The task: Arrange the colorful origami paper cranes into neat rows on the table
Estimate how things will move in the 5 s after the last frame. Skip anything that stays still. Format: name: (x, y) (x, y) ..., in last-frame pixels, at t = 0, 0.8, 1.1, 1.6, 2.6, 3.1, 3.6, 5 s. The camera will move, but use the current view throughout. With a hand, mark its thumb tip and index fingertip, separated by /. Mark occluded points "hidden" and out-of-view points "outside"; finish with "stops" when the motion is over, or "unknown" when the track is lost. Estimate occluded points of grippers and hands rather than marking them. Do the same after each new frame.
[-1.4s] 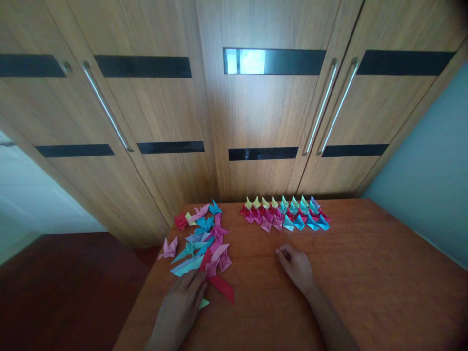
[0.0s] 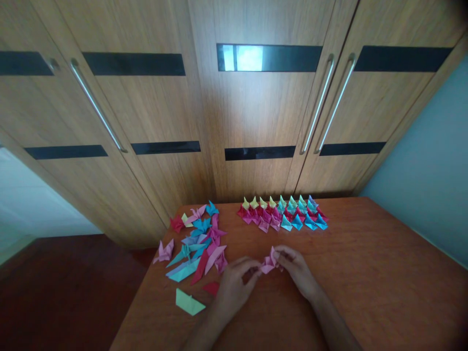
small pink paper crane: (269, 262) (254, 232) (253, 227) stops
small pink paper crane: (221, 263) hidden hidden hidden (222, 263) (254, 276) (264, 276) (242, 224)
left hand: (260, 272)/(266, 272) (253, 234)/(254, 236) (252, 232)/(254, 233) (254, 234)/(256, 232) (216, 274)/(220, 273) (243, 281)/(251, 280) (253, 285)/(262, 284) (242, 227)/(243, 228)
right hand: (276, 254)/(272, 259) (278, 247)/(274, 249) (278, 247)/(275, 249) (278, 247)/(274, 251) (275, 250)/(273, 253) (269, 262)/(264, 257) (268, 264)/(267, 270) (274, 251)/(271, 255)

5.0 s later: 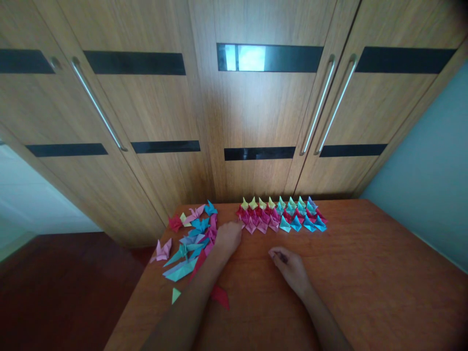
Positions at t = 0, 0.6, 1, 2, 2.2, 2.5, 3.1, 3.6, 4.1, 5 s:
light green paper boat: (176, 295) (176, 295) (176, 295) (186, 300) (192, 294) (190, 293) (181, 290) stops
red paper boat: (220, 295) (220, 295) (220, 295) (220, 295) (212, 292) (213, 278) (217, 267) (210, 276) hidden hidden
mint green paper crane: (181, 252) (181, 252) (181, 252) (181, 252) (181, 252) (181, 252) (181, 252) (184, 249) (250, 277) (247, 268)
left hand: (240, 228)/(241, 228) (240, 228)/(242, 229) (234, 237)/(237, 234) (194, 304)/(201, 295) (200, 297)/(207, 288) (195, 292)/(201, 282) (178, 264)/(181, 252) (175, 262)/(177, 252) (235, 255)/(242, 252) (240, 268)/(245, 272)
right hand: (272, 253)/(269, 256) (272, 253)/(269, 255) (271, 253)/(268, 257) (258, 270)/(255, 272) (234, 306)/(229, 291) (227, 288)/(221, 277) (234, 271)/(229, 266) (229, 274)/(224, 266) (255, 256)/(252, 258) (265, 257)/(256, 258)

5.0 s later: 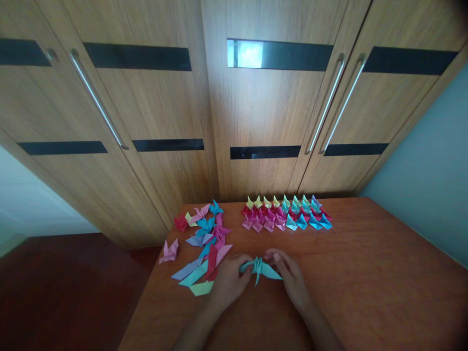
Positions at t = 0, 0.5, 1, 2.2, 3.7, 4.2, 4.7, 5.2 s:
mint green paper crane: (258, 267) (259, 272) (257, 270) (254, 256) (256, 237) stops
left hand: (251, 267)/(256, 271) (255, 267)/(255, 274) (249, 267)/(247, 272) (246, 255)/(243, 266) (238, 251)/(238, 261) (202, 237)/(203, 232) (195, 241)/(198, 238) (193, 239)/(196, 234)
right hand: (276, 256)/(267, 257) (265, 269)/(261, 279) (273, 265)/(271, 274) (259, 264)/(258, 269) (261, 249)/(263, 255) (264, 256)/(264, 265) stops

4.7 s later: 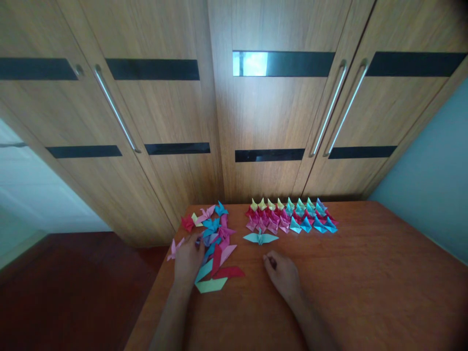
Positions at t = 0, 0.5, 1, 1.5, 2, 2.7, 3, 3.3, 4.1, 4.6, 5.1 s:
lavender paper crane: (205, 239) (208, 233) (253, 256) (256, 270) (256, 279) (256, 274) (250, 260) (254, 263) (278, 256) (284, 241) (283, 237)
left hand: (201, 240)/(204, 237) (200, 237)/(203, 233) (250, 267)/(255, 256) (250, 276)/(256, 276) (252, 281)/(255, 286) (244, 276)/(245, 282) (248, 262)/(245, 273) (251, 265)/(249, 276) (252, 267)/(251, 280) stops
right hand: (267, 256)/(267, 266) (264, 255)/(265, 266) (258, 260)/(254, 262) (262, 269)/(258, 273) (267, 272)/(266, 280) (276, 261)/(279, 277) (280, 261)/(280, 272) (264, 271)/(261, 274) (287, 262)/(286, 264) (290, 247)/(292, 252) (288, 242)/(290, 245)

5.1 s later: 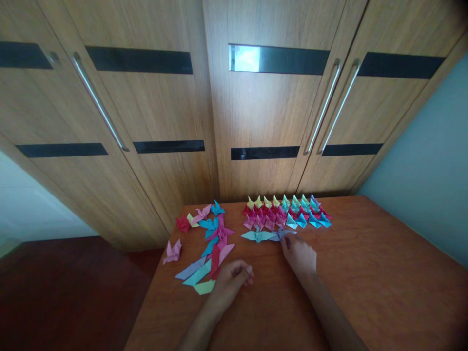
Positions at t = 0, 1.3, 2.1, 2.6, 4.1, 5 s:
large light pink paper crane: (173, 253) (173, 253) (224, 237) (262, 263) (265, 281) (255, 264)
left hand: (252, 266)/(252, 278) (170, 256)/(166, 250) (225, 273)/(224, 252) (263, 299)/(268, 278) (252, 282)/(252, 290) (245, 266)/(244, 279)
right hand: (285, 239)/(287, 242) (276, 257)/(278, 266) (263, 260)/(260, 266) (266, 262)/(261, 267) (281, 271)/(284, 283) (279, 262)/(282, 278)

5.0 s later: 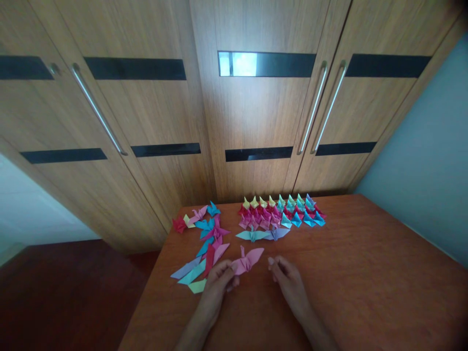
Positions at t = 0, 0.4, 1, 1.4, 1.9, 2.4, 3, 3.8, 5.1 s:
large light pink paper crane: (246, 262) (249, 266) (301, 240) (299, 237) (301, 234) stops
red paper crane: (179, 225) (179, 225) (179, 225) (179, 225) (179, 225) (179, 225) (179, 225) (179, 225) (259, 256)
left hand: (237, 265)/(236, 277) (243, 267)/(242, 280) (247, 273)/(250, 286) (248, 274)/(250, 286) (248, 274)/(251, 286) (249, 275)/(251, 285) (247, 271)/(248, 282) (173, 228)/(168, 223) (246, 271)/(257, 260)
right hand: (270, 260)/(273, 276) (256, 272)/(255, 277) (306, 248)/(306, 248) (304, 244)/(307, 247) (305, 240)/(308, 244) (302, 238)/(304, 240) (297, 244)/(299, 247) (272, 258)/(272, 268) (263, 261)/(260, 267)

